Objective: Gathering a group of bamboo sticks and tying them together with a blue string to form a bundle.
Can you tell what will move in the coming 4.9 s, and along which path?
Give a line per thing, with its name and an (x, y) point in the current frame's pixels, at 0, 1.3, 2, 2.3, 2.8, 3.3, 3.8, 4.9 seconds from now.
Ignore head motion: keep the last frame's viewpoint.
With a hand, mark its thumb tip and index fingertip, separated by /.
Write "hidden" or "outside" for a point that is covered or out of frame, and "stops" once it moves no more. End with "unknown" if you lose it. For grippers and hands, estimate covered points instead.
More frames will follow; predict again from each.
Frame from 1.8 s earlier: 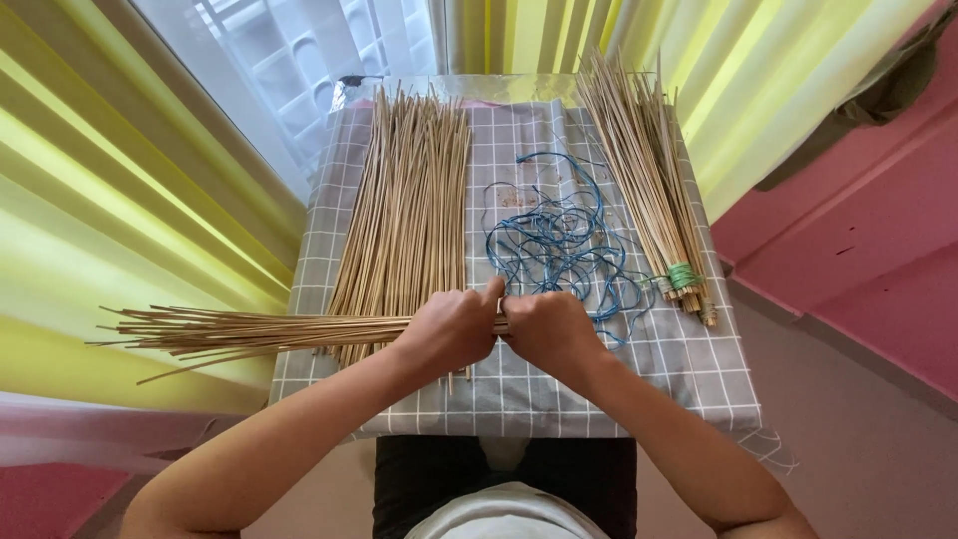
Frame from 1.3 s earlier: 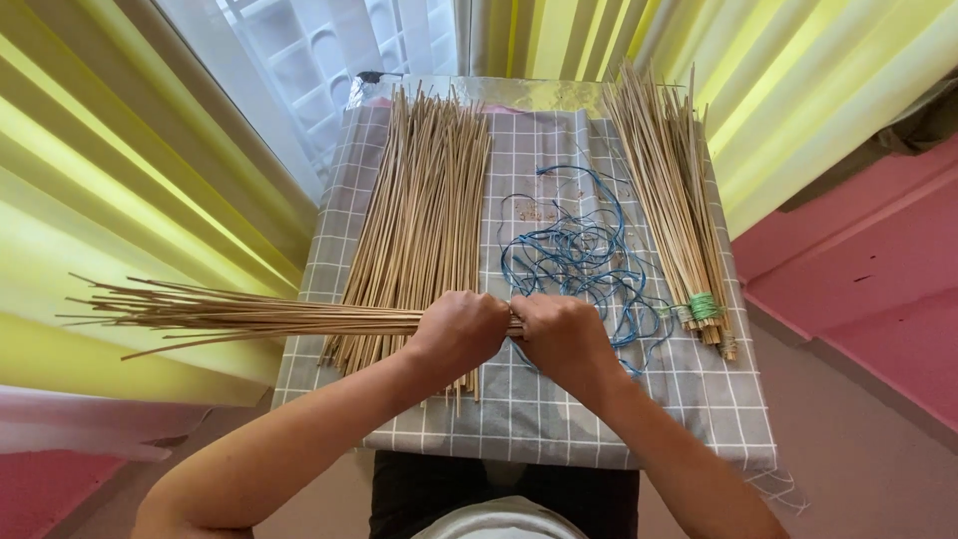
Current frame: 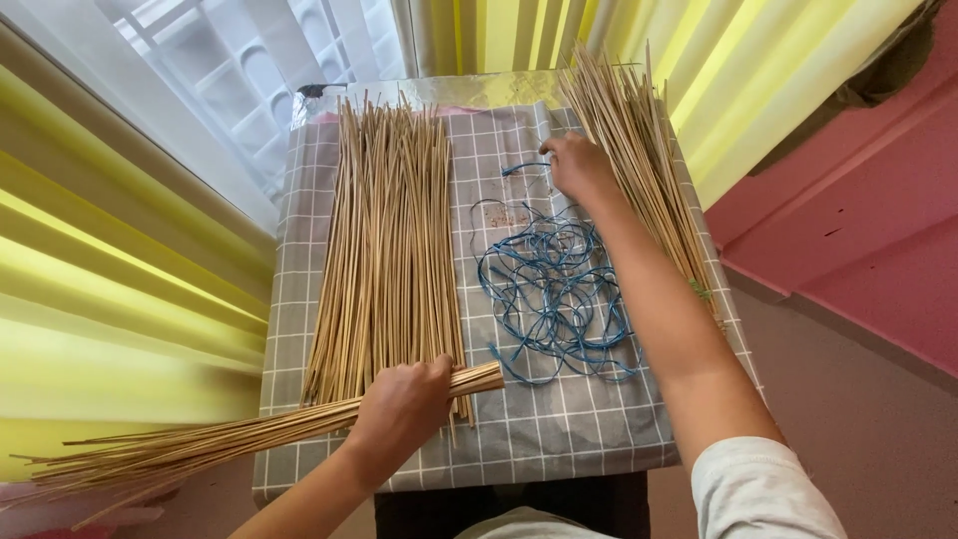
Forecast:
bundle of bamboo sticks: (277, 430) (289, 432) (346, 403) (343, 399) (336, 399) (309, 389) (321, 392) (341, 396)
piece of blue string: hidden (629, 109) (518, 307) (486, 352) (494, 344) (507, 348) (494, 304) (509, 329)
left hand: (438, 379)/(442, 383) (447, 384)/(452, 388) (530, 390)/(506, 327) (529, 390)/(517, 314) (496, 362)/(495, 329) (497, 360)/(496, 350) (512, 326)/(494, 323) (518, 357)/(505, 342)
right hand: (554, 165)/(542, 155) (626, 88)/(624, 90) (523, 299)/(516, 293) (499, 342)/(498, 331) (503, 352)/(505, 360) (519, 329)/(521, 332) (514, 315)/(505, 306) (507, 312)/(503, 304)

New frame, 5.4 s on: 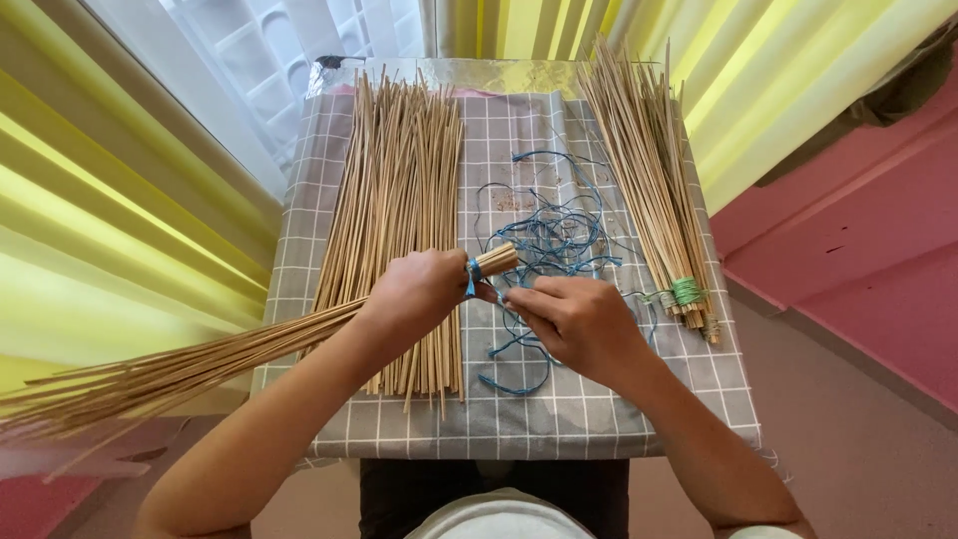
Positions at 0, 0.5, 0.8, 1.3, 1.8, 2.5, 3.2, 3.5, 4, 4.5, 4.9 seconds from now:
bundle of bamboo sticks: (292, 335) (321, 357) (330, 345) (284, 317) (314, 351) (287, 356) (295, 330) (303, 349) (304, 347) (313, 366) (309, 348)
piece of blue string: (473, 271) (510, 308) (492, 266) (469, 240) (505, 300) (491, 312) (460, 252) (499, 298) (462, 249) (502, 307) (461, 244)
left hand: (478, 296)/(462, 290) (499, 328)/(500, 316) (492, 287)/(489, 271) (469, 262)/(454, 253) (514, 315)/(507, 302) (480, 330)/(475, 316) (467, 268)/(449, 267) (490, 315)/(484, 306) (484, 271)/(459, 263) (490, 328)/(487, 315) (488, 272)/(457, 266)
right hand: (514, 300)/(503, 294) (505, 283)/(500, 273) (510, 279)/(504, 285) (520, 265)/(511, 268) (500, 266)/(496, 263) (505, 297)/(505, 298) (509, 296)/(501, 284) (504, 265)/(501, 270) (502, 289)/(497, 282) (498, 264)/(497, 266) (498, 282)/(489, 277)

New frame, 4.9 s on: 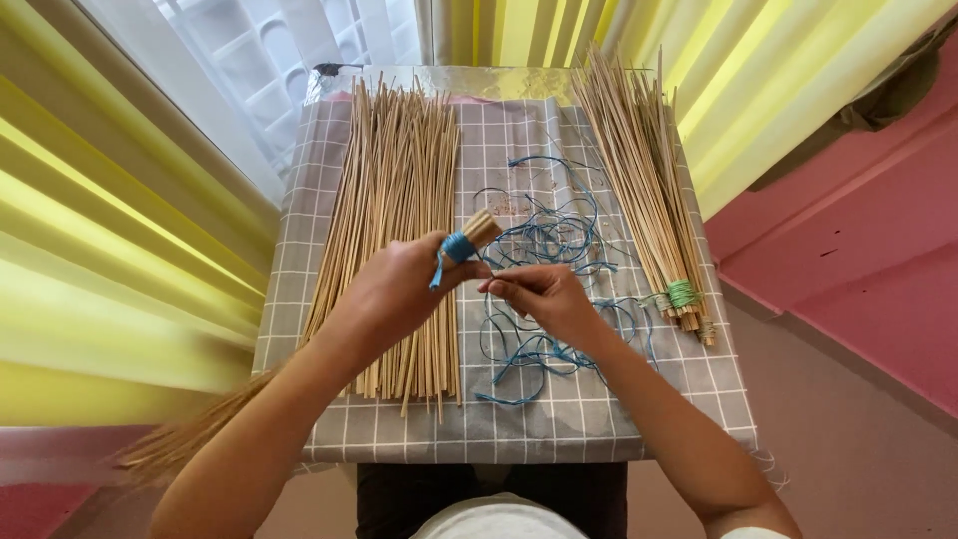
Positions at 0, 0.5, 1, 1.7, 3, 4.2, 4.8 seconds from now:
bundle of bamboo sticks: (307, 352) (308, 367) (303, 354) (323, 409) (320, 432) (329, 430) (372, 485)
piece of blue string: (458, 249) (501, 309) (461, 259) (512, 346) (514, 378) (490, 361) (486, 352)
left hand: (485, 276)/(454, 270) (487, 327)/(485, 319) (485, 280)/(450, 277) (508, 365)/(500, 353) (529, 409)/(492, 384) (510, 399)/(491, 378) (499, 358)/(465, 404)
right hand: (495, 286)/(486, 281) (501, 273)/(500, 275) (503, 297)/(495, 290) (497, 288)/(491, 289) (491, 313)/(485, 304) (500, 353)/(497, 356) (525, 383)/(512, 386)

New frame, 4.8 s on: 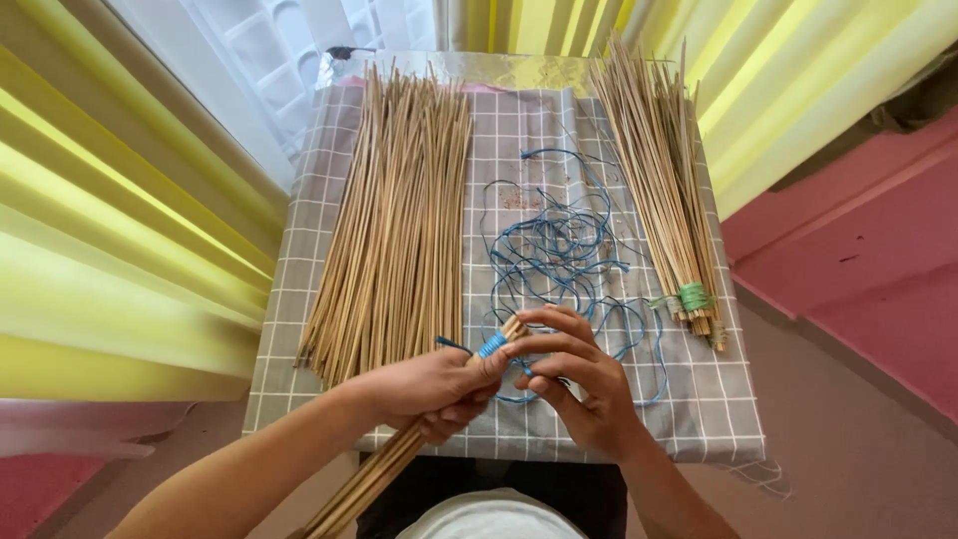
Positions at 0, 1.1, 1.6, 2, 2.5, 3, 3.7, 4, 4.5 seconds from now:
bundle of bamboo sticks: (374, 476) (441, 496) (463, 513) (463, 515) (452, 499) (454, 495) (452, 495) (445, 493) (441, 497)
piece of blue string: (494, 347) (506, 371) (542, 401) (537, 401) (528, 386) (523, 385) (526, 383) (511, 377) (505, 379)
left hand: (507, 354)/(470, 399) (494, 352)/(513, 402) (522, 380)/(536, 434) (517, 375)/(533, 433) (523, 368)/(520, 421) (519, 366)/(534, 418) (521, 370)/(536, 392) (503, 363)/(518, 391) (495, 358)/(523, 398)
right hand: (533, 382)/(519, 384) (513, 381)/(511, 380) (503, 365)/(500, 372) (504, 373)/(500, 387) (546, 378)/(540, 376) (548, 382)/(537, 372) (533, 408)/(542, 394) (579, 369)/(567, 367) (522, 381)/(526, 366)

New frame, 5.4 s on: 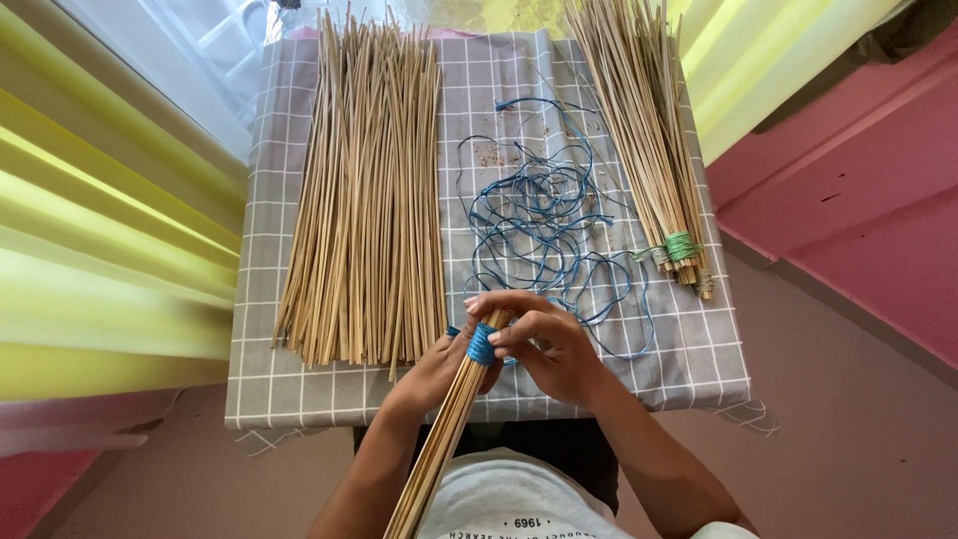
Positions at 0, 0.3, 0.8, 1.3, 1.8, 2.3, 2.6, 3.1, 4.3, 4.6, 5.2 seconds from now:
left hand: (482, 324)/(495, 376) (479, 307)/(495, 354) (476, 309)/(448, 355) (488, 323)/(467, 357) (411, 278)/(448, 322) (465, 345)/(460, 367) (483, 348)/(479, 364) (503, 369)/(476, 367) (489, 353)/(474, 366) (478, 343)/(475, 363) (471, 344)/(479, 360)
right hand: (494, 344)/(487, 347) (496, 339)/(489, 343) (495, 332)/(490, 341) (500, 330)/(511, 341) (489, 330)/(495, 334) (493, 328)/(493, 329) (494, 329)/(495, 331) stops

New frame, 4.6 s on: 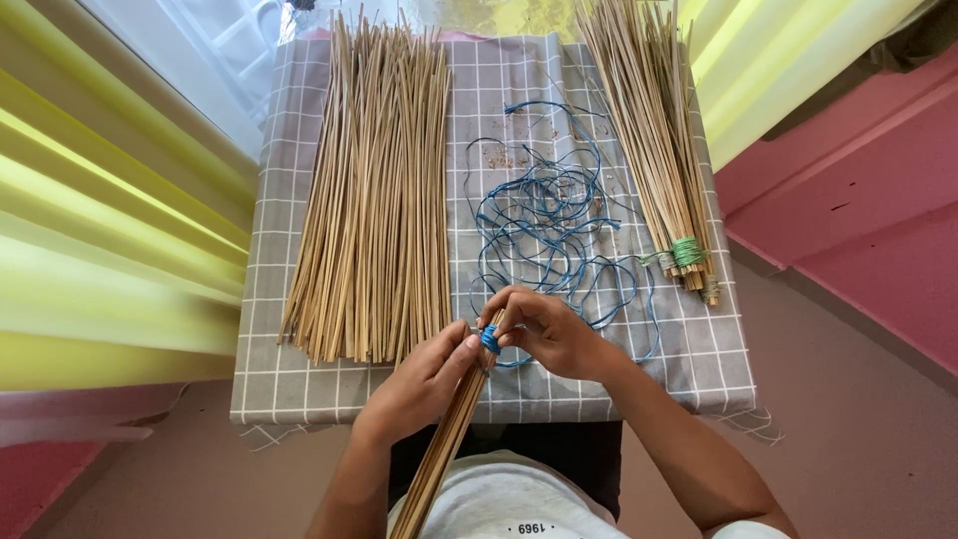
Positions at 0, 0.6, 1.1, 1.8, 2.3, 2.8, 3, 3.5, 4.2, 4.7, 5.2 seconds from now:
bundle of bamboo sticks: (431, 473) (430, 475) (433, 476) (433, 472) (431, 478) (426, 485) (424, 491) (430, 487) (429, 488) (432, 475) (429, 474)
left hand: (481, 345)/(477, 364) (474, 346)/(482, 362) (493, 347)/(493, 346) (475, 313)/(458, 363) (508, 377)/(510, 385) (517, 379)/(518, 375) (515, 377)/(517, 371) (516, 389)/(505, 389) (523, 398)/(493, 408) (485, 342)/(497, 356) (474, 355)/(498, 364)

